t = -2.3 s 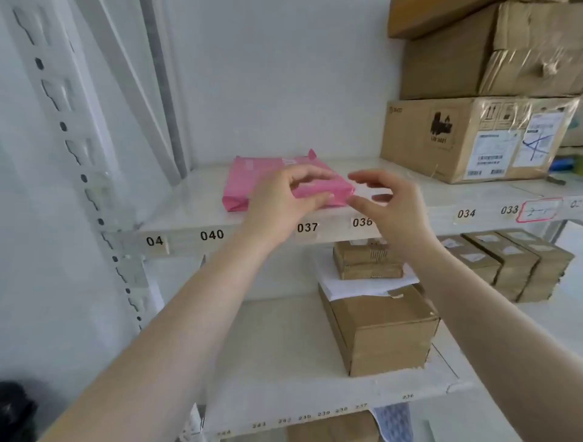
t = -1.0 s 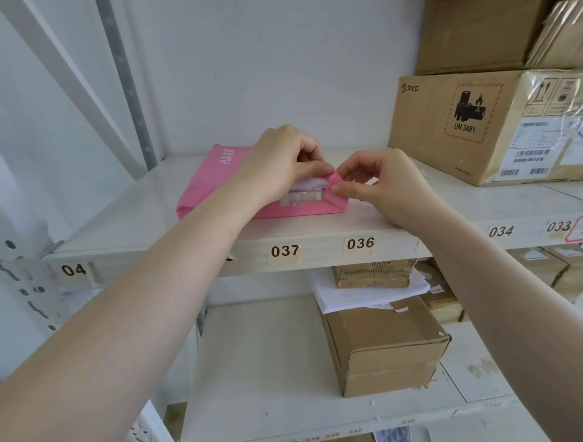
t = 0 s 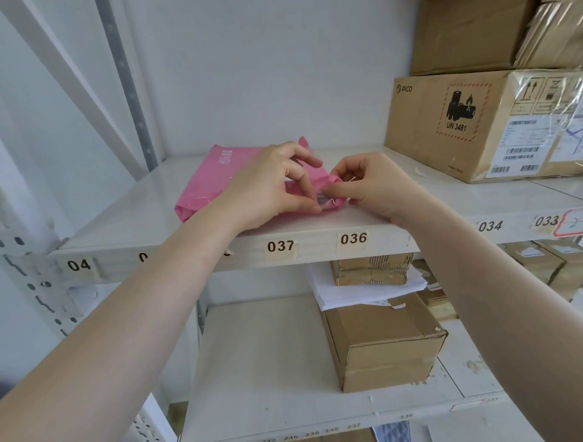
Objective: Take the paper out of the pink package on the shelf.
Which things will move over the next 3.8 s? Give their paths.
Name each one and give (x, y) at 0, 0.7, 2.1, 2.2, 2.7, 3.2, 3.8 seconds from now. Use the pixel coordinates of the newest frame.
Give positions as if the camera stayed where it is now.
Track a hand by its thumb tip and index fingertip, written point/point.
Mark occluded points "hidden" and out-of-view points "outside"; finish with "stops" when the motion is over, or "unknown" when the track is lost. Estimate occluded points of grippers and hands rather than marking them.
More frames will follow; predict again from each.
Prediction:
pink paper package: (255, 180) (273, 180) (249, 177) (248, 176) (246, 179) (261, 181) (263, 191)
stack of white paper: (252, 192) (252, 192) (252, 192) (252, 192) (239, 192) (249, 196) (283, 322)
left hand: (327, 209)/(320, 203) (270, 187)/(262, 172) (240, 203)/(248, 177) (243, 206)/(246, 177) (245, 199)/(242, 193) (241, 189)/(237, 191) (247, 355)/(239, 360)
right hand: (320, 192)/(327, 190) (299, 196)/(304, 180) (260, 215)/(278, 159) (256, 222)/(275, 159) (257, 223)/(276, 157) (265, 200)/(292, 146) (336, 264)/(321, 273)

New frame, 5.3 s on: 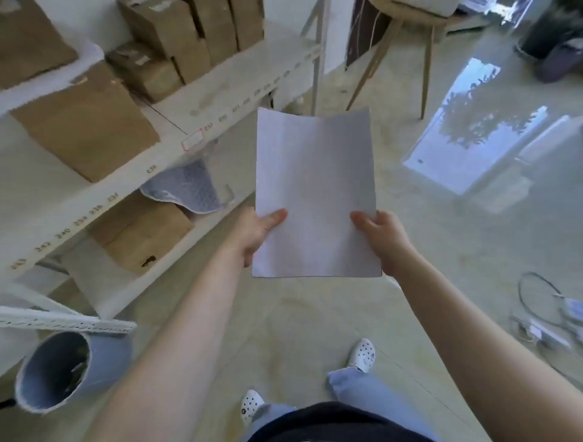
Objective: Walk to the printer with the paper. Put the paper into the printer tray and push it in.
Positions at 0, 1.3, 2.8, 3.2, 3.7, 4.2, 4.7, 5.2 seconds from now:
stack of white paper: (315, 194) outside outside outside outside outside outside (491, 1)
left hand: (286, 213)/(287, 209) outside outside outside outside outside outside/(500, 3) (492, 0)/(479, 21)
right hand: (352, 215)/(349, 224) outside outside outside outside outside outside outside/(497, 2)

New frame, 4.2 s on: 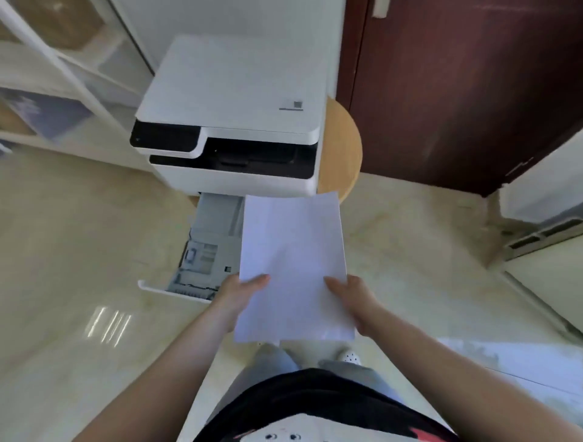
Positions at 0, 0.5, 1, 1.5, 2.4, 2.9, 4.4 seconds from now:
stack of white paper: (293, 266) (230, 248) (235, 243) (233, 241) (238, 242) (230, 239) (231, 238)
left hand: (271, 277)/(268, 279) (208, 248)/(206, 251) (214, 238)/(202, 243) (214, 240)/(213, 240) (215, 238)/(210, 243) (205, 229)/(193, 216) (211, 287)/(184, 234)
right hand: (326, 281)/(322, 287) (252, 258)/(255, 265) (253, 251)/(259, 258) (257, 251)/(254, 256) (269, 252)/(269, 256) (270, 240)/(278, 236) (233, 289)/(283, 257)

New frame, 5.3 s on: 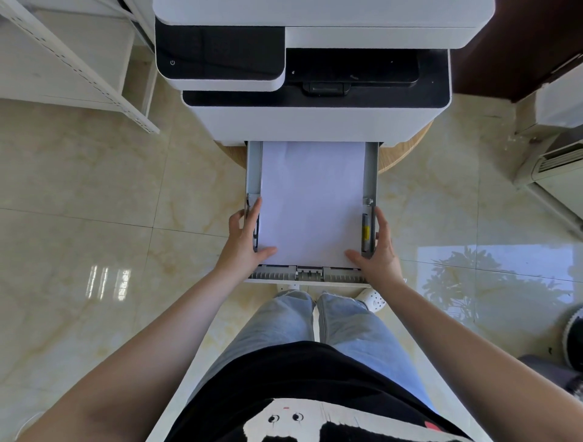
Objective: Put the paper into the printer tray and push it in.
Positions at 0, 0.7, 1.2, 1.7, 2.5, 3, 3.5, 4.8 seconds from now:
left hand: (275, 247)/(257, 198) (272, 219)/(254, 188) (265, 206)/(258, 186) (270, 221)/(257, 192) (270, 260)/(249, 221) (253, 228)/(248, 222) (256, 226)/(252, 224) (274, 256)/(244, 233)
right hand: (347, 252)/(377, 208) (353, 211)/(372, 186) (349, 210)/(364, 185) (344, 229)/(370, 194) (359, 248)/(372, 227) (371, 239)/(366, 233) (366, 236)/(364, 237) (339, 264)/(375, 228)

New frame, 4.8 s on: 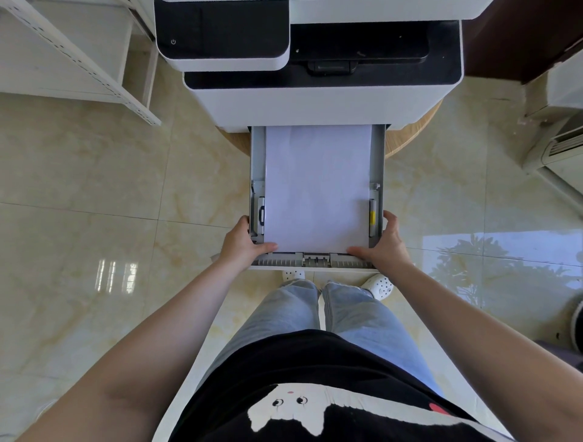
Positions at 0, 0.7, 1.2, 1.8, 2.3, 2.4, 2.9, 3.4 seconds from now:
gray printer paper tray: (317, 199) (317, 199) (317, 198) (319, 165) (319, 146) (318, 141) (317, 129) (316, 128)
left hand: (280, 243)/(250, 221) (303, 284)/(302, 290) (298, 266)/(299, 265) (302, 193)/(304, 202) (299, 153)/(302, 167) (299, 145)/(302, 159) (307, 118)/(306, 136) (307, 125)/(306, 143)
right hand: (346, 250)/(382, 213) (329, 278)/(324, 291) (334, 267)/(333, 266) (336, 191)/(334, 202) (337, 154)/(335, 159) (336, 145)/(335, 152) (325, 117)/(330, 131) (327, 118)/(331, 134)

